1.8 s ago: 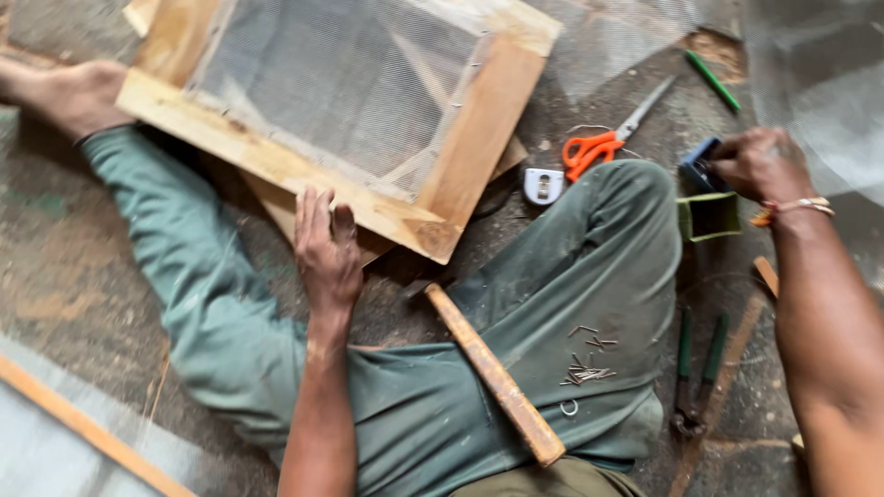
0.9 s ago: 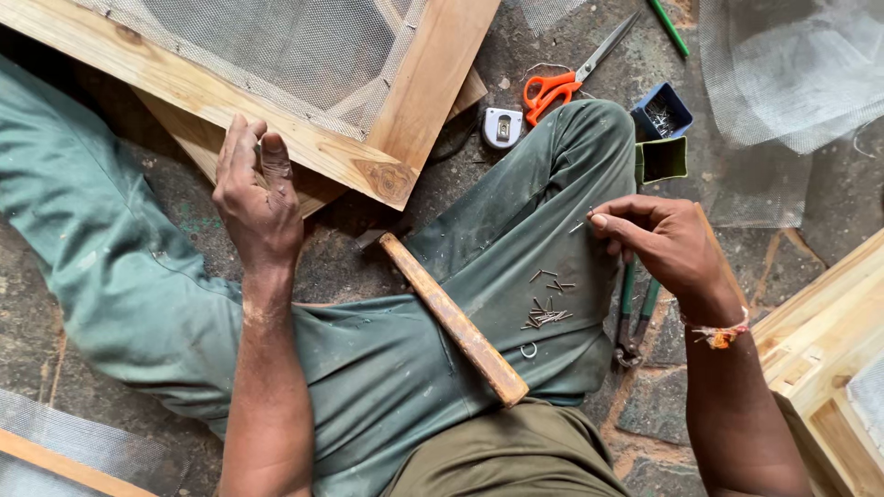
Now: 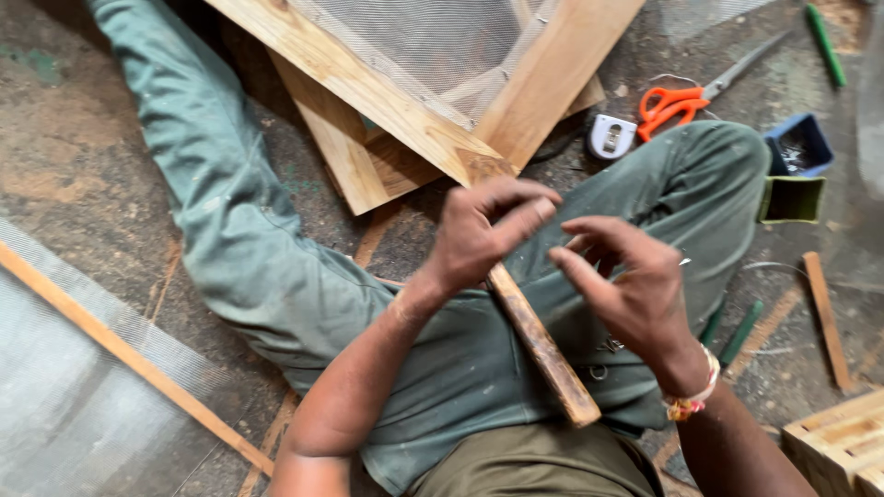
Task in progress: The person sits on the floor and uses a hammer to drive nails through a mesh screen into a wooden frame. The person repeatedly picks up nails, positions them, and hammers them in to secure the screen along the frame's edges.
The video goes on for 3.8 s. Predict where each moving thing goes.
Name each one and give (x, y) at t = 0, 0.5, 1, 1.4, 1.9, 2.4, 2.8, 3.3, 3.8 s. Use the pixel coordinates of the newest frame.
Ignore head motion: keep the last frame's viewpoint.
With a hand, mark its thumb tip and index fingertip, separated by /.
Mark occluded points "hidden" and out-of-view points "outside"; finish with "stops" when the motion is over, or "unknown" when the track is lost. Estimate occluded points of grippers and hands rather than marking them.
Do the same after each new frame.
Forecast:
wooden-handled hammer: (532, 331) (550, 305) (565, 302) (631, 186) (595, 83) (556, 60) (555, 51) (565, 61) (572, 99)
small metal nail: (555, 206) (467, 82) (468, 87) (465, 84) (464, 90) (463, 92) (463, 93) (466, 95) (468, 99)
left hand: (543, 212)/(550, 198) (462, 87)/(452, 89) (463, 89)/(452, 97) (460, 89)/(448, 98) (461, 90)/(452, 97) (457, 93)/(450, 103) (461, 95)/(450, 102) (457, 97)/(450, 89) (464, 99)/(456, 96)
right hand: (559, 259)/(568, 235) (508, 288)/(514, 230) (530, 285)/(520, 241) (617, 206)/(617, 127) (589, 119)/(589, 45) (565, 95)/(542, 47) (564, 84)/(542, 37) (569, 86)/(550, 40) (568, 127)/(566, 72)

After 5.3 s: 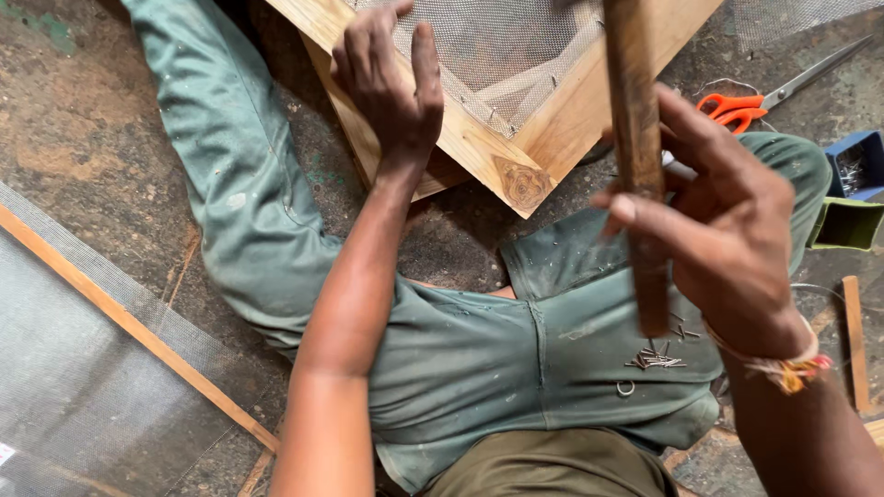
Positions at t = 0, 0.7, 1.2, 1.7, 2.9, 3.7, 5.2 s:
wooden-handled hammer: (637, 145) (607, 161) (580, 211) (619, 192) (587, 208) (580, 213) (606, 347)
wooden frame with mesh screen: (497, 48) (499, 57) (510, 42) (518, 45) (520, 41) (526, 18) outside
left hand: (424, 34)/(406, 16) (430, 22)/outside (427, 7)/outside (434, 8)/outside outside outside outside
right hand: (623, 214)/(647, 115) (597, 210)/(626, 142) (577, 235)/(579, 165) (615, 225)/(618, 151) (596, 234)/(595, 179) (593, 241)/(577, 193) (647, 174)/(680, 116)

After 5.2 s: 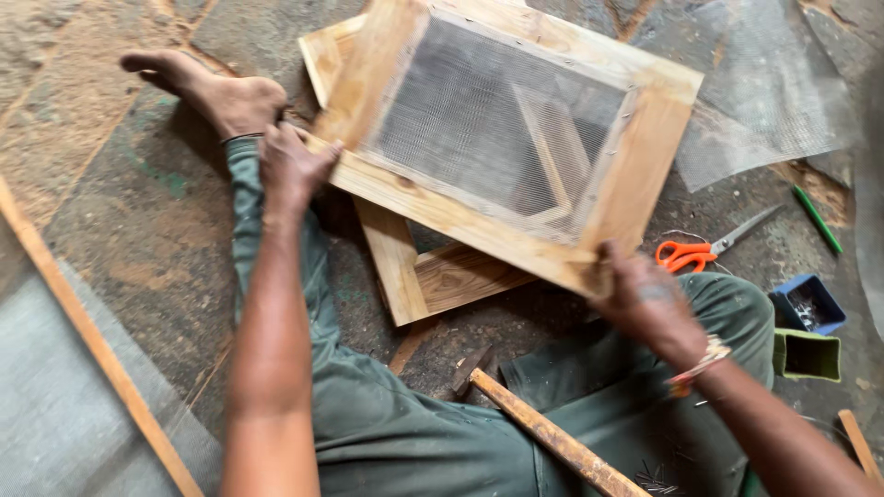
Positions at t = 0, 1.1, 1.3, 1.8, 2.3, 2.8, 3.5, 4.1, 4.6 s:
wooden frame with mesh screen: (500, 127) (483, 148) (487, 136) (479, 167) (466, 194) (455, 169) (455, 186) (453, 185) (458, 194)
left hand: (340, 147)/(301, 141) (334, 207)/(286, 147) (355, 219)/(292, 162) (443, 330)/(388, 331) (427, 345)/(388, 365) (424, 329)/(385, 348) (355, 247)/(333, 249) (339, 216)/(318, 224) (336, 215)/(333, 224)
right hand: (595, 294)/(605, 251) (557, 220)/(584, 186) (570, 175)/(591, 146) (580, 129)/(585, 95) (575, 206)/(603, 173) (602, 234)/(625, 213) (597, 223)/(608, 208) stops

